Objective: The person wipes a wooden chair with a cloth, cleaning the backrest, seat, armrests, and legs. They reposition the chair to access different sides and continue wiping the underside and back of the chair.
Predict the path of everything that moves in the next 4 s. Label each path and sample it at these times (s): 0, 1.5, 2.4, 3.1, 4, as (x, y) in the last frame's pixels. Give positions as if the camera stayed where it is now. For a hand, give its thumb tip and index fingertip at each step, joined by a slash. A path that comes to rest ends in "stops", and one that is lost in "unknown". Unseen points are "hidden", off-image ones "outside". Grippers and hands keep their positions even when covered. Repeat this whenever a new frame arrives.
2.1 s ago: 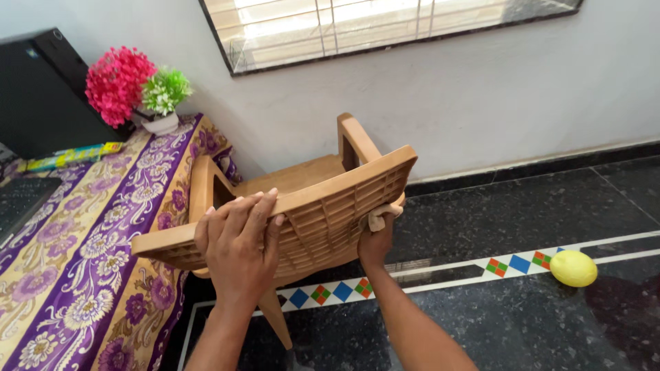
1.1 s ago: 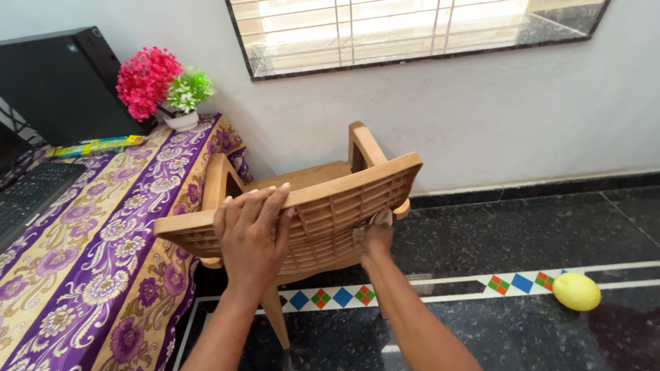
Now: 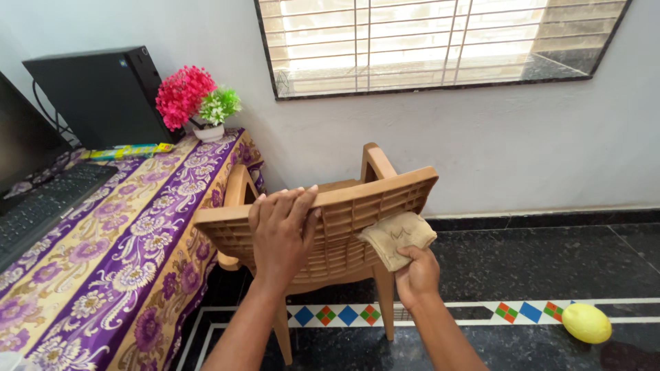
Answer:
beige cloth: (398, 238) (350, 258) (364, 241) (366, 243) (358, 259)
left hand: (316, 210)/(313, 187) (365, 267)/(347, 256) (379, 254)/(357, 243) (382, 257)/(367, 237) (378, 267)/(369, 252)
right hand: (403, 247)/(401, 228) (391, 232)/(397, 205) (400, 233)/(403, 211) stops

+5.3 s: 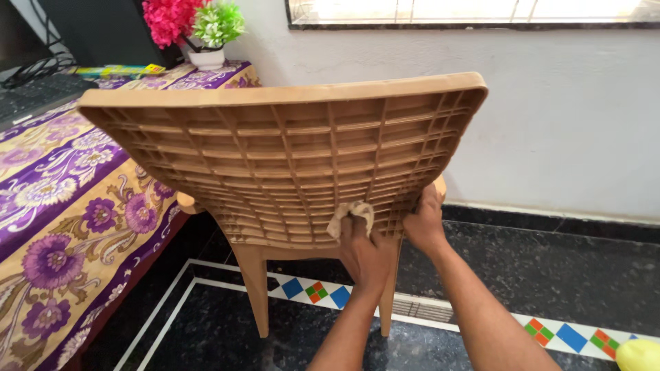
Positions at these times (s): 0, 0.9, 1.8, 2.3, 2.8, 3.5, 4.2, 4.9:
beige cloth: (351, 217) (369, 244) (355, 230) (352, 229) (370, 255) (375, 258) (368, 254) (369, 250)
left hand: (375, 226)/(367, 207) (362, 253)/(357, 238) (308, 242)/(311, 213) (301, 230)/(310, 211) (302, 233)/(312, 212) (308, 236)/(320, 210) stops
right hand: (401, 206)/(410, 177) (401, 209)/(410, 178) (360, 248)/(365, 220) (340, 241)/(355, 218) (362, 266)/(374, 248) (373, 276)/(378, 246) (364, 272)/(373, 244) (373, 261)/(381, 236)

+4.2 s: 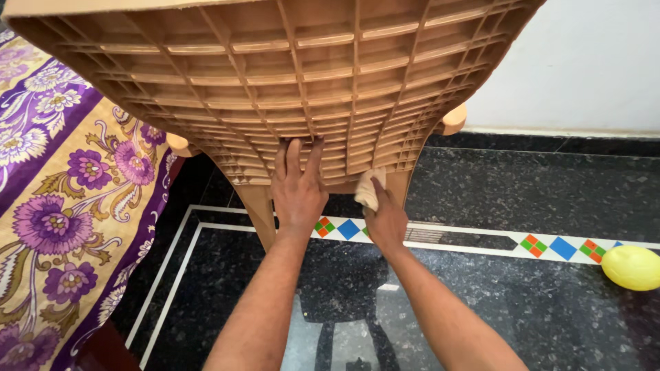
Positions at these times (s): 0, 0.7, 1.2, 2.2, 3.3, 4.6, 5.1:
beige cloth: (369, 189) (371, 185) (339, 206) (332, 185) (271, 193) (245, 188) (273, 188)
left hand: (312, 170)/(319, 140) (312, 174)/(320, 140) (305, 186)/(313, 144) (338, 183)/(338, 182) (298, 193)/(287, 192) (264, 192)/(257, 183) (282, 195)/(279, 187)
right hand: (366, 206)/(374, 178) (375, 195)/(383, 170) (346, 216)/(350, 191) (375, 220)/(379, 203) (360, 207)/(363, 166) (361, 180)/(366, 156) (362, 180)/(363, 167)

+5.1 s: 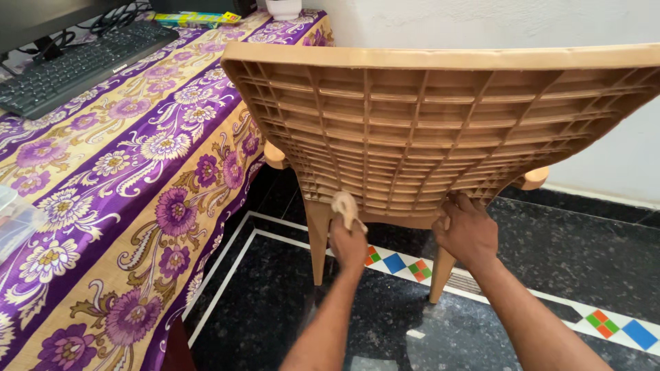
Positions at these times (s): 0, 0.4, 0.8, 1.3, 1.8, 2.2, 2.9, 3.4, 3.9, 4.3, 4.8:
beige cloth: (346, 209) (356, 208) (381, 210) (407, 214) (417, 265) (433, 226) (438, 175) (584, 74) (640, 108) (654, 169) (624, 193)
tan armchair with ribbed back: (404, 155) (404, 155) (404, 155) (404, 155) (404, 155) (404, 155) (404, 155) (400, 175) (433, 233) (426, 288) (423, 266)
left hand: (355, 218)/(352, 210) (367, 219)/(361, 207) (390, 222)/(382, 208) (413, 228)/(407, 209) (411, 267)/(418, 258) (363, 251)/(362, 245) (305, 129)/(289, 104) (335, 74)/(292, 45) (537, 170)/(379, 148) (571, 309)/(548, 228) (559, 356)/(603, 250)
right hand: (441, 219)/(443, 206) (440, 222)/(444, 209) (442, 222)/(444, 208) (440, 225)/(443, 209) (425, 255)/(428, 234) (440, 224)/(440, 220) (451, 168)/(445, 158) (587, 98)/(613, 58) (634, 152)/outside (641, 236)/outside (616, 258)/outside

